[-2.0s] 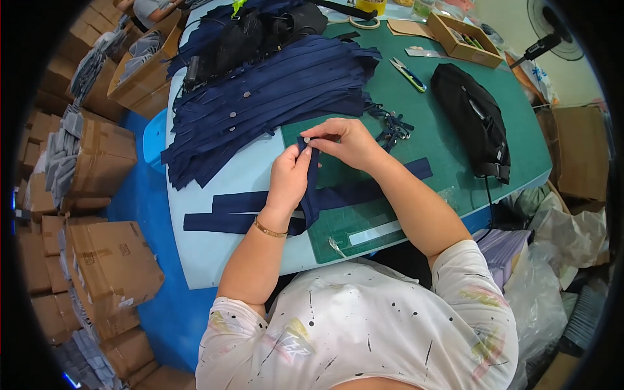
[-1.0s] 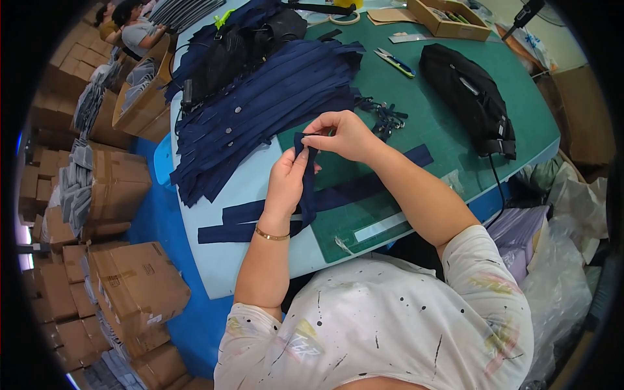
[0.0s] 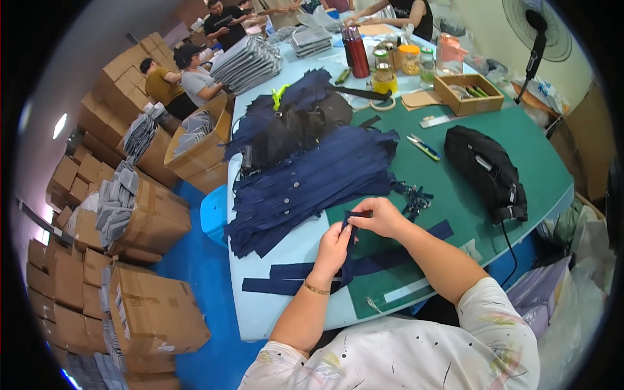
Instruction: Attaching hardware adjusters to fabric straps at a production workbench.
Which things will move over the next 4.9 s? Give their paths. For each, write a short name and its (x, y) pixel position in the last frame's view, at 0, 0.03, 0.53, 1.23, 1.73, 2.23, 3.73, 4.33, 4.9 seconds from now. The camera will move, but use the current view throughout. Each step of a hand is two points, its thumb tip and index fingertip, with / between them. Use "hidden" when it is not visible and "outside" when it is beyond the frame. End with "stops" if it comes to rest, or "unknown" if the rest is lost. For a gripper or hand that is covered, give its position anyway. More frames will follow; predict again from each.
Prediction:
navy fabric strap: (341, 281) (342, 280) (345, 280) (319, 213) stops
navy fabric strap: (363, 265) (363, 265) (363, 265) (363, 265) (363, 263) (363, 259) (372, 293) (354, 289) (356, 293)
small metal slider: (348, 218) (349, 217) hidden hidden (312, 222) stops
small metal slider: hidden hidden hidden hidden hidden hidden hidden (398, 181) (365, 209)
left hand: (348, 227)/(355, 228) (348, 227)/(355, 228) (350, 224)/(351, 221) (324, 223)/(315, 201) (408, 254)/(400, 235) (410, 241)/(410, 236) (378, 269)/(382, 264) (366, 219)/(368, 213) (361, 219)/(364, 215)
right hand: (350, 224)/(351, 219) (351, 222)/(352, 218) (350, 221)/(350, 219) (395, 172)/(387, 159) unknown

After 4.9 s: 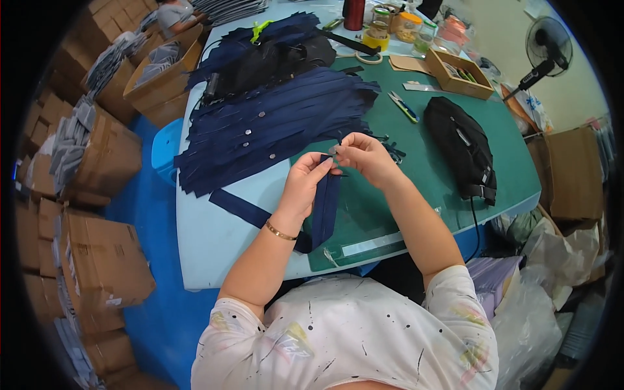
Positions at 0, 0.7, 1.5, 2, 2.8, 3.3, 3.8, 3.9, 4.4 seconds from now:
small metal slider: (334, 151) (336, 157) (316, 151) (321, 154) (331, 164) (329, 160) stops
left hand: (328, 160)/(331, 157) (330, 162)/(332, 159) (311, 152)/(311, 142) (316, 157)/(318, 147) (325, 167)/(330, 161) (325, 166)/(329, 156) (323, 165)/(324, 163) (323, 166)/(324, 163) (326, 169)/(328, 170)
right hand: (340, 147)/(342, 148) (340, 156)/(343, 155) (334, 155)/(333, 153) (329, 161)/(329, 162) (335, 172)/(338, 173) (333, 164)/(333, 158) (333, 164)/(328, 155) stops

